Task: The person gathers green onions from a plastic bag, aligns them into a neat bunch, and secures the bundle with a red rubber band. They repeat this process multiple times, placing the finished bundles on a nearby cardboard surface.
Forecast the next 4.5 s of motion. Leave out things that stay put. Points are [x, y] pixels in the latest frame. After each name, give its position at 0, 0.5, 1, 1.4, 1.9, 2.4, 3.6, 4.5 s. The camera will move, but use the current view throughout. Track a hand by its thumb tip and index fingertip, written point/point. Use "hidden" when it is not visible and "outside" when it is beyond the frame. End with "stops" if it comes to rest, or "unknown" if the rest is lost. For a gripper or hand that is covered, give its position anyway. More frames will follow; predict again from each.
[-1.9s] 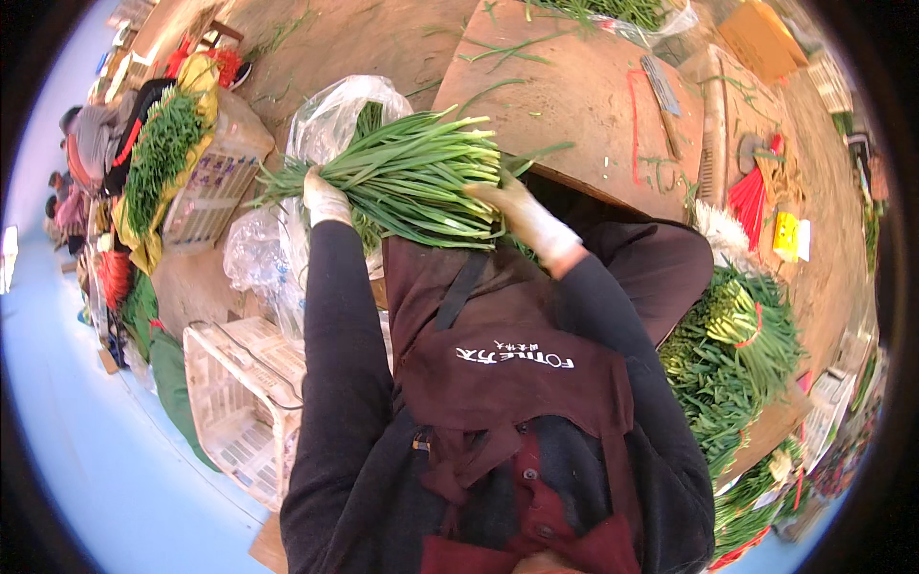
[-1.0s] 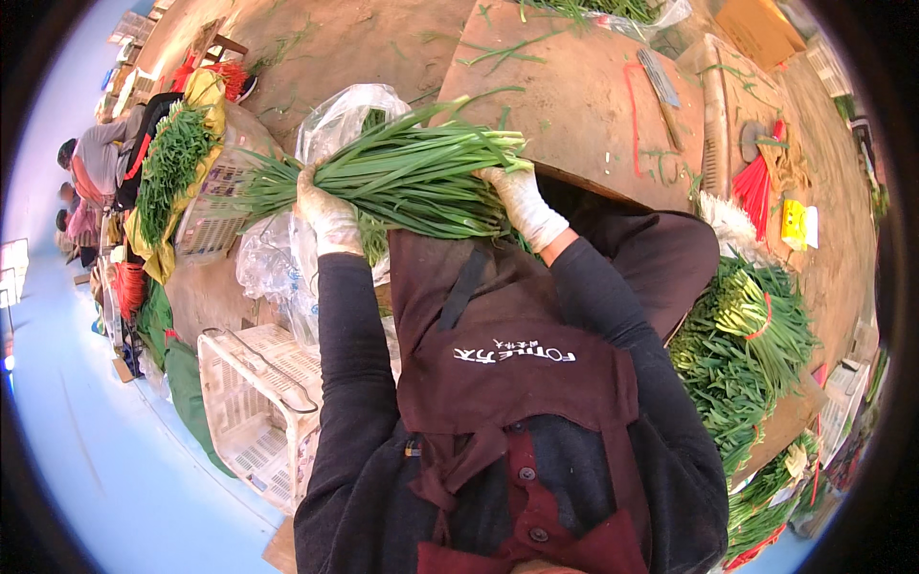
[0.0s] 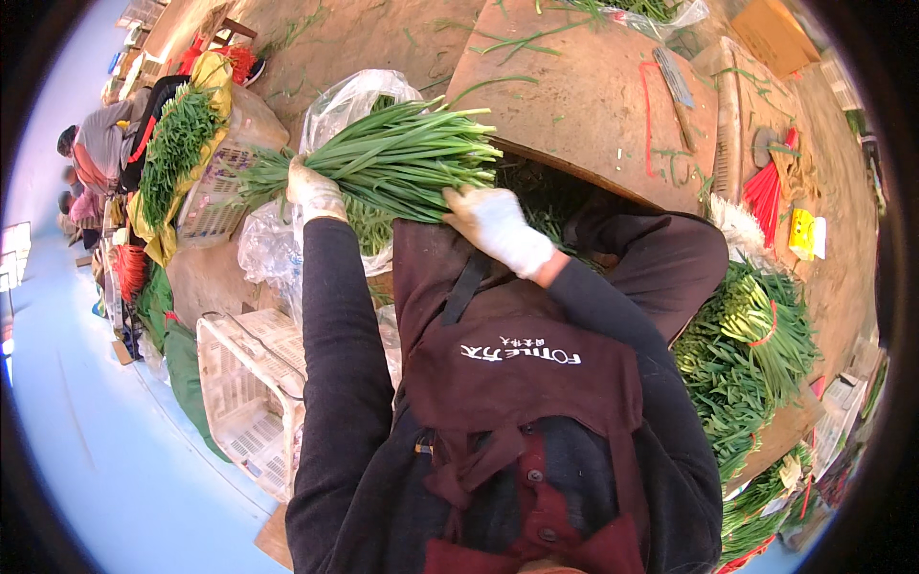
bunch of green onions: [385, 164] [398, 174] [394, 175] [382, 166] [388, 172] [385, 171] [389, 179] [379, 214]
left hand: [302, 153]/[303, 158] [308, 168]/[325, 156] [308, 177]/[323, 163] [300, 162]/[308, 161] [299, 159]/[307, 156] [292, 151]/[297, 152] [297, 169]/[304, 170] [292, 191]/[292, 177]
right hand: [452, 216]/[459, 208] [572, 221]/[575, 203] [533, 220]/[527, 228] [454, 181]/[462, 177] [571, 216]/[573, 217] [465, 233]/[468, 226] [490, 243]/[489, 236] [449, 268]/[467, 260]

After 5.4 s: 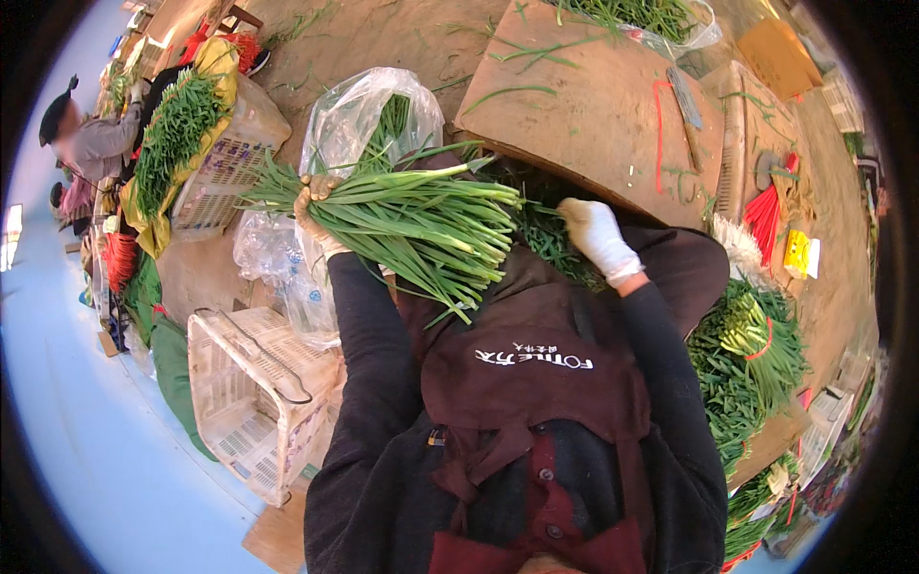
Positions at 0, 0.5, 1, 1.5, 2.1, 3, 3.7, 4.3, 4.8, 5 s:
bunch of green onions: [399, 222] [384, 213] [390, 229] [383, 245] [382, 244] [403, 240] [391, 224] [409, 223] [408, 213] [412, 212]
left hand: [304, 194]/[305, 180] [310, 180]/[311, 158] [295, 219]/[296, 208] [282, 221]/[280, 207] [275, 222]/[271, 200] [305, 207]/[306, 193] [322, 183]/[326, 166] [321, 188]/[325, 172] [326, 175]/[329, 161] [327, 175]/[332, 163]
right hand: [564, 214]/[563, 213] [480, 212]/[480, 211] [496, 215]/[489, 185] [571, 217]/[562, 201] [473, 207]/[472, 202] [509, 258]/[495, 276] [437, 219]/[435, 214] [650, 408]/[621, 414] [488, 188]/[485, 192] [534, 217]/[528, 213]

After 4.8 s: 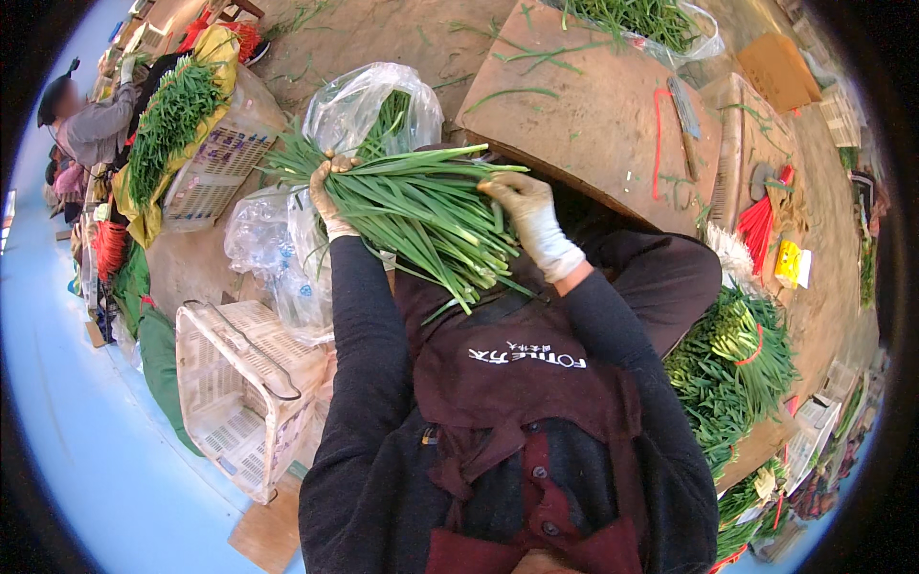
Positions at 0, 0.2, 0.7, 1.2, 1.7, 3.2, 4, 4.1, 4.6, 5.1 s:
bunch of green onions: [405, 210] [409, 209] [411, 173] [411, 170] [411, 167] [414, 165] [420, 161] [416, 162] [399, 167] [408, 162]
left hand: [324, 168]/[328, 154] [325, 168]/[330, 156] [333, 131]/[334, 131] [329, 137]/[325, 145] [332, 139]/[329, 146] [330, 135]/[328, 137] [339, 130]/[332, 140] [332, 139]/[332, 144] [318, 174]/[335, 159] [326, 169]/[343, 154]
right hand: [488, 187]/[485, 191] [535, 218]/[527, 214] [569, 227]/[563, 217] [499, 187]/[510, 189] [503, 192]/[505, 171] [503, 183]/[503, 176] [528, 167]/[526, 168] [571, 161]/[568, 159] [481, 235]/[488, 204] [558, 232]/[553, 242]

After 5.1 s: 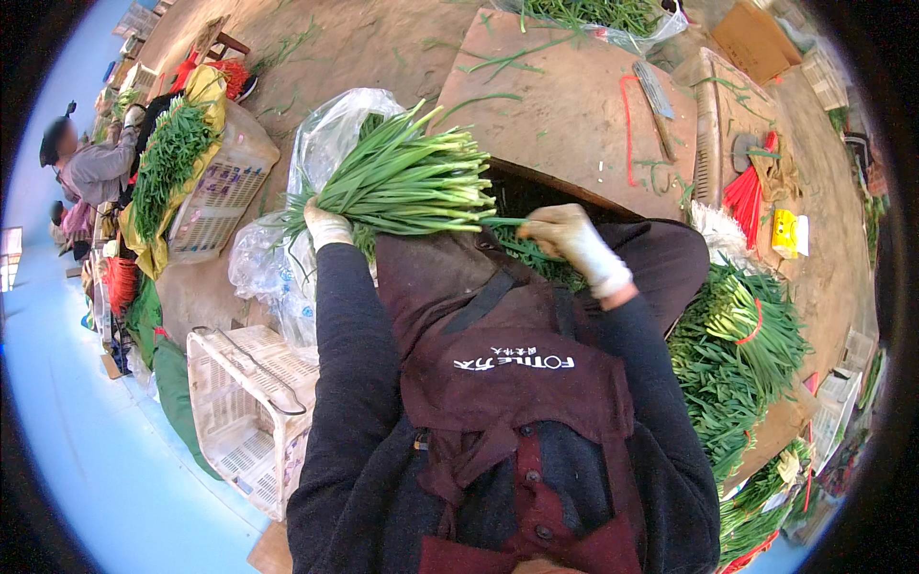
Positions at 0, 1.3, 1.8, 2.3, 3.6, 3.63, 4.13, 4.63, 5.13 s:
bunch of green onions: [391, 181] [369, 218] [367, 226] [359, 226] [373, 221] [375, 223] [375, 221] [393, 197] [391, 169]
left hand: [313, 195]/[329, 179] [283, 189]/[284, 178] [275, 196]/[275, 180] [278, 196]/[277, 179] [301, 190]/[305, 161] [302, 188]/[306, 161] [306, 180]/[314, 154] [322, 147]/[329, 150] [335, 126]/[339, 129]
right hand: [529, 230]/[527, 240] [456, 216]/[458, 212] [502, 208]/[493, 190] [437, 218]/[439, 203] [492, 223]/[493, 217] [492, 225]/[493, 219] [454, 190]/[442, 164] [450, 232]/[449, 172] [454, 244]/[472, 162]

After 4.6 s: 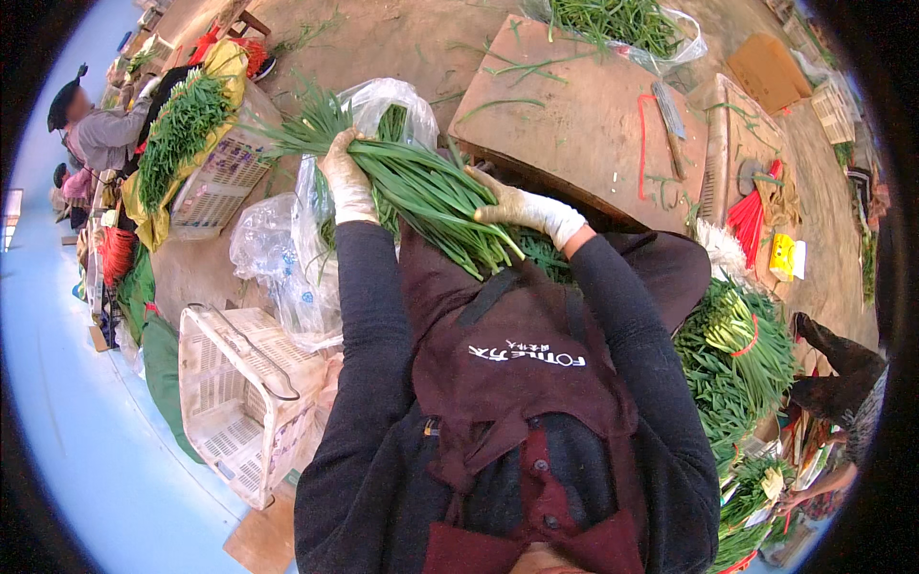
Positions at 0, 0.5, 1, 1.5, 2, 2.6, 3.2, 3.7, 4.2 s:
bunch of green onions: [414, 187] [414, 159] [502, 120] [540, 138] [549, 134] [545, 143] [554, 124] [564, 108] [546, 106]
left hand: [346, 130]/[352, 134] [364, 110]/[367, 113] [469, 78]/[459, 91] [540, 193]/[514, 214] [531, 222]/[534, 206] [509, 194]/[508, 198] [563, 196]/[560, 181] [554, 170]/[556, 156] [571, 192]/[567, 176]
right hand: [469, 225]/[469, 168] [468, 239]/[492, 161] [511, 211]/[524, 183] [548, 194]/[533, 195] [540, 198]/[527, 194] [547, 202]/[532, 197] [539, 189]/[537, 180] [556, 170]/[561, 151] [555, 187]/[562, 170]

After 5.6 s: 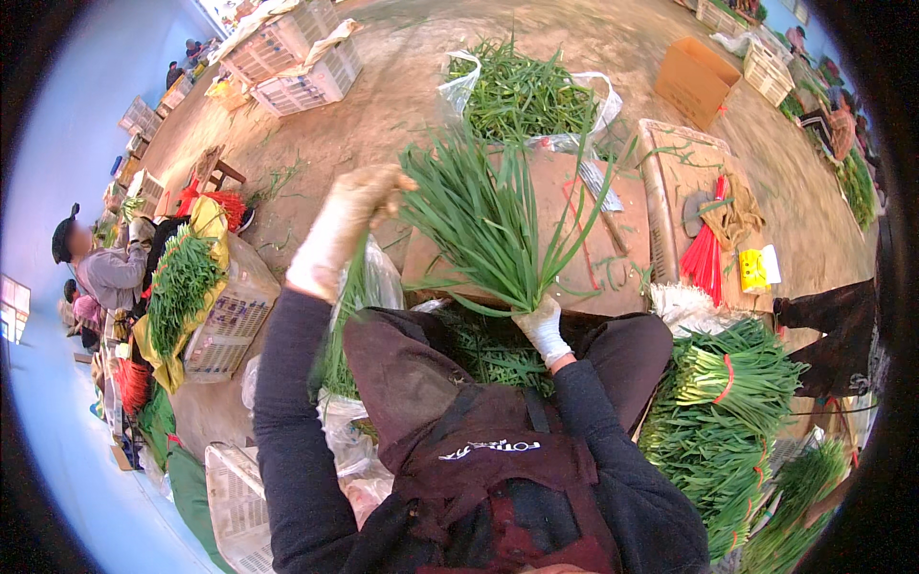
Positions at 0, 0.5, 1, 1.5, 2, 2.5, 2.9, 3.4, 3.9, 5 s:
bunch of green onions: [495, 230] [493, 231] [504, 221] [510, 224] [515, 221] [519, 223] [509, 216] [514, 229] [514, 225] [506, 228]
loose green onion stalk: hidden hidden hidden [387, 253] [450, 204] [452, 255] stops
left hand: [396, 174]/[407, 184] [454, 171]/[451, 174] [487, 285]/[492, 265] [453, 199]/[457, 194] [398, 235]/[394, 219] [487, 310]/[494, 286] [529, 253]/[529, 247] [469, 247]/[462, 244] [488, 303]/[484, 301] [515, 240]/[514, 227]
right hand: [514, 301]/[519, 288] [519, 301]/[530, 282] [519, 293]/[527, 280] [520, 296]/[533, 281] [524, 293]/[537, 281] [529, 300]/[545, 285] [532, 299]/[546, 283] [531, 301]/[546, 286] [533, 300]/[547, 281] [530, 311]/[543, 296]

